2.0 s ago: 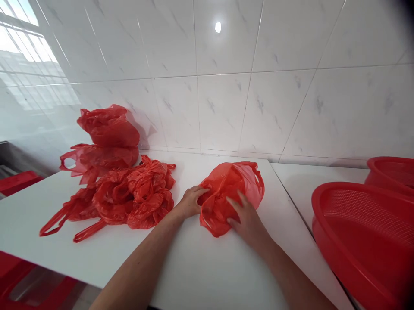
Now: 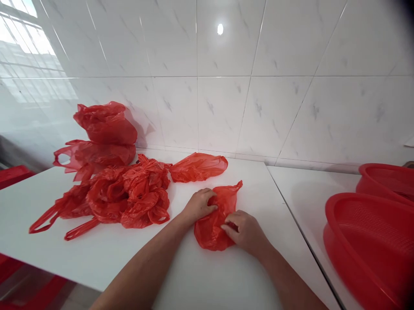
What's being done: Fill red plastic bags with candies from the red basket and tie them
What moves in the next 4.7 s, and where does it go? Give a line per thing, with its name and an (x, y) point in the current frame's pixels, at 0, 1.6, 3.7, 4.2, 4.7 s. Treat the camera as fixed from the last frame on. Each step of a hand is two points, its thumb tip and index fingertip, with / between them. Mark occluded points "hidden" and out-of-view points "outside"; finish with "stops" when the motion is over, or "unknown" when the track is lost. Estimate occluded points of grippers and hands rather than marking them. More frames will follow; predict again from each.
red plastic bag: (215, 220) (239, 200) (226, 214) stops
left hand: (216, 207)/(219, 199) (235, 219)/(241, 220) (218, 188)/(216, 180) (220, 203)/(229, 197) (225, 222)/(221, 195)
right hand: (227, 225)/(233, 233) (236, 216)/(233, 207) unknown

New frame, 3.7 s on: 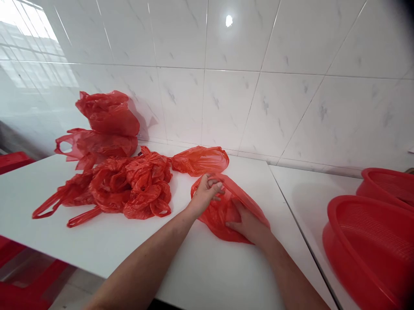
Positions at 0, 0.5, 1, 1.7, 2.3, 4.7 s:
red plastic bag: (228, 209) (231, 207) (230, 208) (231, 202) (240, 208) (240, 207)
red perforated basket: (374, 250) (374, 250) (374, 250) (374, 250) outside hidden
left hand: (222, 184)/(219, 175) (222, 199)/(231, 193) (226, 217)/(222, 191) (210, 180)/(204, 174) (214, 180)/(210, 185) (211, 182)/(209, 185)

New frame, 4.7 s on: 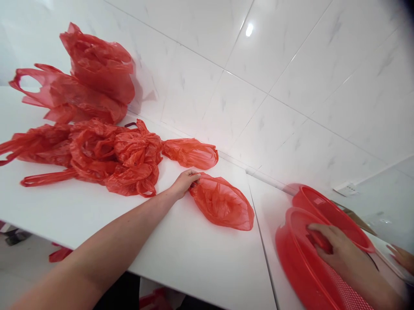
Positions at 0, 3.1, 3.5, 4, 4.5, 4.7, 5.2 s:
red plastic bag: (222, 202) (222, 198) (220, 202) (220, 200) (220, 200) (220, 201) (226, 193)
red perforated basket: (320, 265) (320, 265) (320, 265) (320, 265) (338, 283) (318, 236) (318, 236)
handful of wrapped candies: (318, 240) hidden (217, 202) (217, 201) (217, 201) (217, 201) (226, 201)
left hand: (202, 175)/(198, 177) (203, 175)/(200, 176) (204, 175)/(202, 176) (204, 176)/(201, 177) (204, 176)/(201, 177) (203, 175)/(201, 176) (206, 179)/(201, 161)

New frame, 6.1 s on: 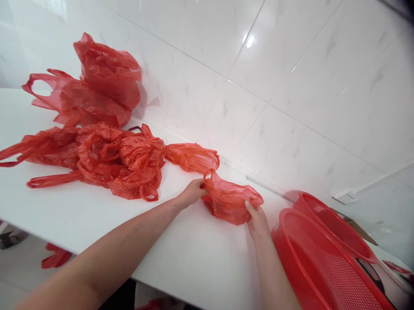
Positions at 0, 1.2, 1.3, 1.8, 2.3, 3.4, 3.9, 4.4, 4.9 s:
red plastic bag: (230, 201) (226, 205) (222, 208) (215, 213) (218, 222) (216, 220) (217, 221) (218, 214) (216, 201)
left hand: (213, 192)/(214, 187) (214, 183)/(215, 182) (215, 183)/(218, 184) (218, 195)/(217, 195) (223, 207)/(226, 193) (219, 201)/(219, 203) (217, 204)/(221, 204) (216, 193)/(217, 196) (207, 178)/(205, 180)
right hand: (249, 200)/(252, 196) (262, 201)/(257, 198) (260, 201)/(257, 202) (231, 202)/(224, 192) (231, 199)/(228, 210) (226, 209)/(224, 204) (230, 212)/(226, 202) (238, 203)/(239, 201) (242, 211)/(240, 206)

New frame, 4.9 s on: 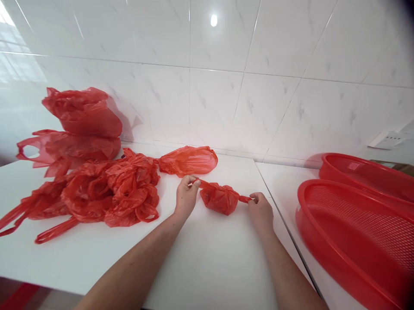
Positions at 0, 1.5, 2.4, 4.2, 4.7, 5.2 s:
red plastic bag: (221, 199) (116, 172) (137, 173) stops
red plastic bag: (188, 160) (188, 160) (192, 160) hidden (216, 207) (224, 211)
left hand: (198, 181)/(198, 183) (114, 164)/(103, 155) (189, 175)/(180, 161) (191, 189)/(190, 176) (211, 199)/(216, 194) (211, 210)/(222, 200)
right hand: (252, 201)/(249, 196) (220, 207)/(217, 202) (221, 207)/(218, 205) unknown

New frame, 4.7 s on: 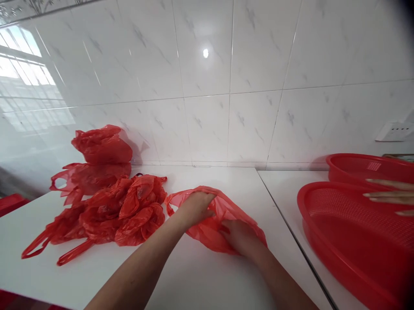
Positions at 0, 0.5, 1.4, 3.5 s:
red plastic bag: (219, 220) (227, 224) (230, 221) (229, 215)
red perforated basket: (361, 239) (361, 239) (361, 239) outside
left hand: (211, 211)/(215, 207) (213, 223)/(223, 213) (201, 203)/(200, 193) (198, 198)/(198, 198)
right hand: (228, 229)/(230, 239) (233, 211)/(235, 197) (239, 207)/(241, 203) outside

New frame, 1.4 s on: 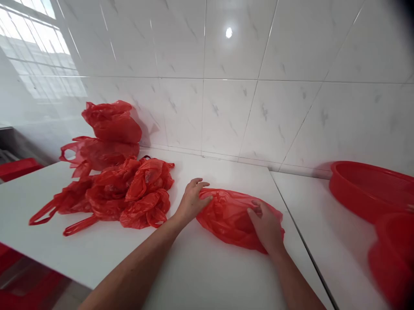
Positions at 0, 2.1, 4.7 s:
red perforated basket: (395, 263) outside outside
right hand: (251, 208)/(251, 203) outside unknown

